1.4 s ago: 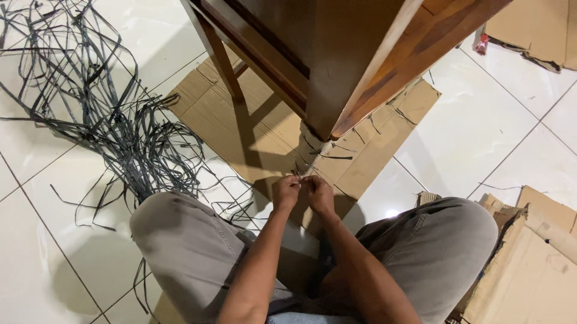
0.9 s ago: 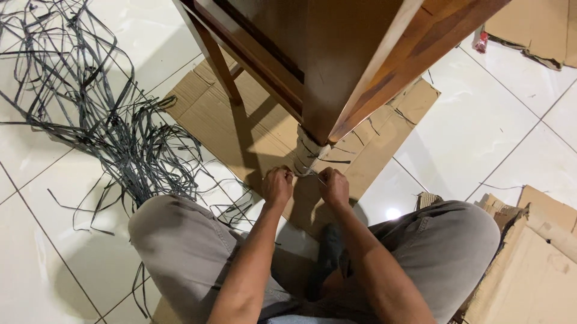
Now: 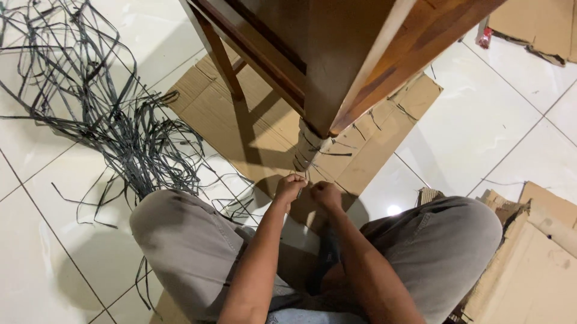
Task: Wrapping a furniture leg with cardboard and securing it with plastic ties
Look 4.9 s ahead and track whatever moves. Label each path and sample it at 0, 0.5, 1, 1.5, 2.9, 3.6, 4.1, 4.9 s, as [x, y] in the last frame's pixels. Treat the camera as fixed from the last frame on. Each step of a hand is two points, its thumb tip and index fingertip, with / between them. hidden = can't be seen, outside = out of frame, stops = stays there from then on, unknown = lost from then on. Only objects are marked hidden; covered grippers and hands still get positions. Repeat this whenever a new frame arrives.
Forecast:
left hand: [305, 182]/[305, 181] [306, 185]/[306, 183] [300, 190]/[303, 184] [296, 173]/[299, 172] [306, 173]/[304, 177] [305, 178]/[306, 176] [298, 170]/[299, 172] [295, 167]/[296, 168]
right hand: [313, 190]/[313, 190] [312, 178]/[312, 179] [308, 176]/[307, 175] [308, 178]/[310, 177] [308, 186]/[309, 178] [311, 180]/[312, 177] [318, 180]/[320, 176] [312, 187]/[313, 187]

